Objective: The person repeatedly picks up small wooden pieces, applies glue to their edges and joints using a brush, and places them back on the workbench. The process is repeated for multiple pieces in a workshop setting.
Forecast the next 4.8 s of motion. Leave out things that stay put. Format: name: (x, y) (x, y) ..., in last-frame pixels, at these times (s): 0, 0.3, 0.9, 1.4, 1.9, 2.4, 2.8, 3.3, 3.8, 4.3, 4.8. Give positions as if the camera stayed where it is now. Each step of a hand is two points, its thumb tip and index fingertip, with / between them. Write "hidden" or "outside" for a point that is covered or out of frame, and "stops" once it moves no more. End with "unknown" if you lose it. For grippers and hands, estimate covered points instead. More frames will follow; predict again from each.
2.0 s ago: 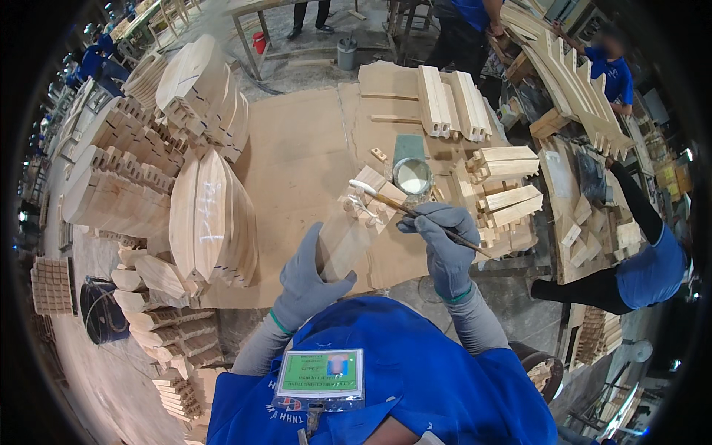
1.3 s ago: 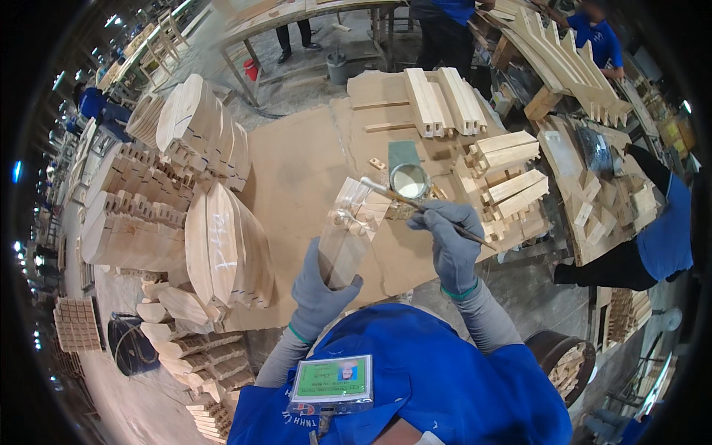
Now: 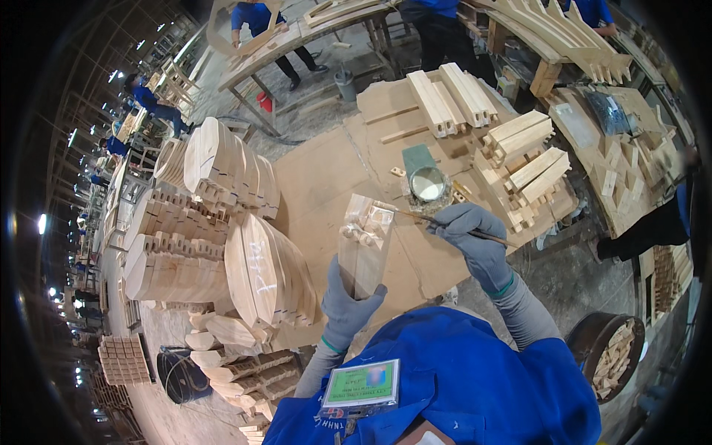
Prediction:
thin glue brush: (441, 224) (458, 214) (424, 237) (399, 254) (464, 181) (463, 178) (463, 184) (462, 202) (461, 219) (463, 230) (456, 231)
wooden block with tenons: (363, 247) (364, 246) (354, 215) (348, 212) (350, 233) (343, 252) (340, 232) (330, 240) (327, 250) (327, 251) (339, 306)
left hand: (382, 289)/(337, 254) (380, 290)/(336, 254) (349, 233)/(365, 225) (328, 188)/(357, 173) (362, 258)/(332, 225) (355, 266)/(335, 234) (358, 239)/(354, 208) (353, 246)/(356, 215) (349, 254)/(352, 225) (351, 254)/(351, 225) (363, 322)/(368, 285)
right hand: (445, 235)/(450, 237) (454, 226)/(459, 229) (378, 238)/(360, 220) (372, 272)/(375, 212) (462, 179)/(458, 179) (465, 175)/(462, 173) (456, 187)/(456, 185) (466, 180)/(465, 197) (465, 220)/(468, 216) (462, 230)/(467, 230) (454, 234)/(461, 224)

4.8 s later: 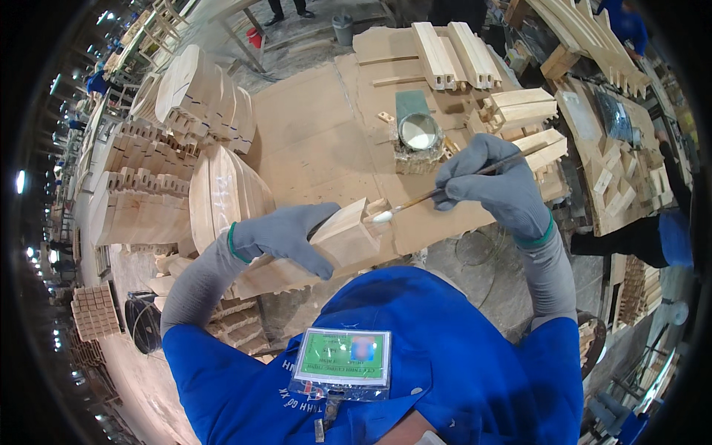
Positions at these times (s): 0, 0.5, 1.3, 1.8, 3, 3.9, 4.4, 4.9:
thin glue brush: (456, 182) (462, 179) (435, 196) (434, 224) (418, 217) (407, 222) (388, 221) (391, 208)
wooden block with tenons: (306, 254) (313, 252) (334, 219) (334, 204) (317, 244) (297, 225) (295, 193) (301, 192)
left hand: (332, 275)/(341, 233) (312, 280)/(343, 236) (328, 240)/(358, 194) (338, 226)/(343, 170) (320, 272)/(337, 200) (326, 256)/(316, 188) (327, 226)/(304, 177) (330, 224)/(310, 168)
right hand: (453, 185)/(463, 176) (461, 183)/(467, 174) (427, 199)/(434, 195) (420, 234)/(431, 229) (422, 216)/(430, 215) (407, 232)/(421, 229) (389, 241)/(395, 240) (388, 215)/(395, 217)

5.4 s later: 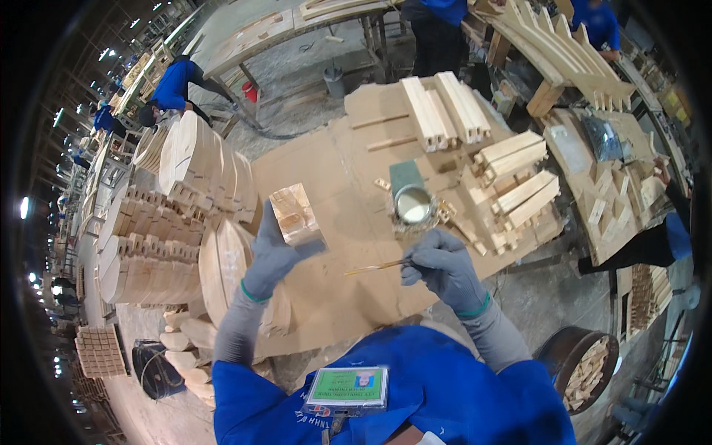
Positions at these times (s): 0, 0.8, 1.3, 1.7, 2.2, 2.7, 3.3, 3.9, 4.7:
thin glue brush: (406, 261) (531, 224) (491, 201) (383, 249) (376, 282) (436, 276) (470, 233) (441, 213) (457, 218)
wooden block with tenons: (296, 217) (394, 131) stops
curved wooden piece with chalk writing: (230, 265) (230, 265) (230, 265) (235, 271) (231, 280) (270, 268) (311, 283) (327, 291) (369, 289)
left hand: (324, 246)/(295, 196) (403, 140)/(414, 137) (309, 239)/(271, 216) (260, 276)/(225, 273) (259, 282)/(221, 271) (253, 280)/(251, 262) (285, 266)/(333, 256) (331, 310)/(332, 280) (375, 299)/(375, 271)
right hand: (422, 254)/(425, 256) (534, 222)/(534, 223) (492, 201)/(493, 200) (390, 243)/(389, 243) (375, 280)/(374, 282) (444, 274)/(442, 275) (476, 230)/(473, 228) (436, 215)/(437, 212) (463, 222)/(464, 215)

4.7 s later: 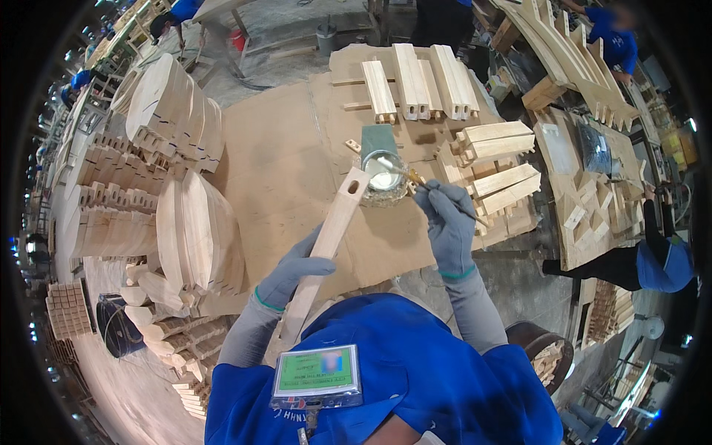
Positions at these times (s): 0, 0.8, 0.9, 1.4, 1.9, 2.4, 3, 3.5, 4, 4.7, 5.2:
thin glue brush: (432, 192) (432, 216) (428, 221) (433, 182) (426, 187) (442, 200) (436, 214) (432, 181) (426, 180) (400, 234) (401, 246)
curved wooden piece with chalk writing: (324, 254) (330, 264) (330, 262) (327, 263) (331, 265) (324, 259) (320, 260) (286, 254) (289, 225) (331, 210) (324, 220)
left hand: (329, 266)/(334, 235) (334, 293)/(336, 234) (333, 294)/(334, 235) (332, 294)/(327, 233) (336, 296)/(328, 230) (325, 288)/(328, 236) (317, 285)/(332, 248) (287, 225)/(303, 230) (272, 200)/(302, 202) (310, 172)/(336, 168) (307, 178)/(334, 181)
right hand: (437, 197)/(440, 190) (446, 225)/(449, 219) (443, 223)/(445, 216) (410, 194)/(414, 190) (396, 214)/(400, 208) (446, 212)/(449, 202) (438, 224)/(441, 221) (422, 181)/(424, 180) (430, 178)/(424, 176) (413, 222)/(419, 225) (411, 256)/(417, 249)

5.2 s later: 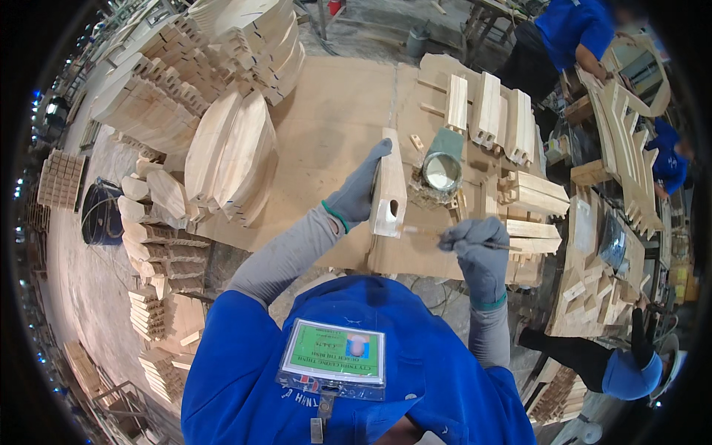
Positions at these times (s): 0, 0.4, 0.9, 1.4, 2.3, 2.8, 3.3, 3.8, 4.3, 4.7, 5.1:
thin glue brush: (454, 234) (462, 224) (443, 221) (447, 203) (517, 214) (540, 247) (543, 238) (507, 208) (471, 199) (473, 200) (480, 205)
curved wooden piece with chalk writing: (388, 186) (382, 182) (381, 177) (376, 171) (359, 116) (433, 93) (451, 92) stops
plain curved wooden piece: (209, 146) (209, 146) (209, 146) (209, 146) (209, 146) (209, 146) (209, 146) (215, 130) (268, 151) (315, 202) (370, 215)
left hand: (388, 143)/(405, 158) (376, 141)/(397, 152) (370, 142)/(381, 152) (362, 137)/(369, 146) (348, 99)/(366, 100) (445, 92)/(437, 87) (438, 93)/(412, 73) (234, 130)/(203, 111) (265, 161)/(266, 138) (305, 216)/(319, 198) (365, 231)/(371, 204)
right hand: (459, 246)/(467, 242) (479, 225)/(485, 224) (415, 216)/(422, 211) (414, 208)/(421, 200) (516, 242)/(515, 234) (539, 258)/(538, 258) (537, 247)/(540, 247) (513, 214)/(514, 211) (463, 194)/(465, 194) (477, 201)/(472, 198) (485, 208)/(485, 203)

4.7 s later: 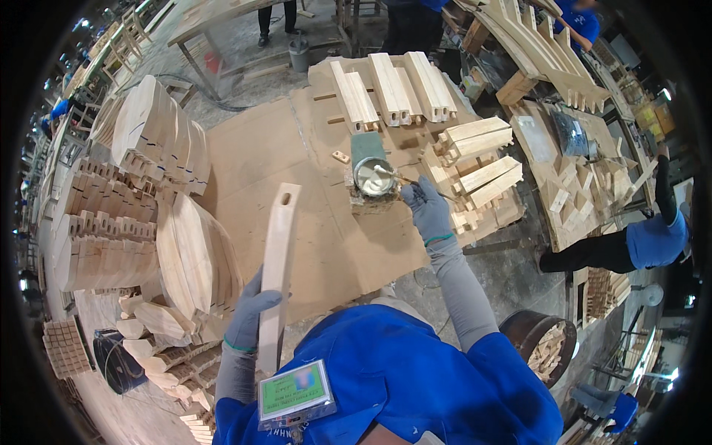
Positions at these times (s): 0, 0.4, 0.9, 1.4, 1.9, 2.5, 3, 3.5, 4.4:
thin glue brush: (416, 185) (421, 191) (428, 202) (428, 199) (433, 171) (432, 179) (428, 182) (417, 237) (422, 223)
plain curved wooden piece: (275, 278) (328, 261) (344, 261) (341, 265) (336, 281) (339, 285) (334, 283) (323, 272) (326, 272)
left hand: (274, 294)/(279, 267) (330, 278)/(326, 245) (343, 288)/(338, 245) (341, 304)/(330, 254) (336, 313)/(326, 261) (339, 318)/(328, 265) (330, 315)/(320, 263) (315, 298)/(326, 268) (317, 302)/(324, 268)
right hand: (419, 184)/(414, 183) (427, 192)/(425, 187) (434, 203)/(433, 200) (437, 200)/(436, 199) (414, 192)/(421, 190) (409, 200)/(415, 197) (414, 195)/(420, 195) (410, 242)/(415, 235) (422, 232)/(420, 240)

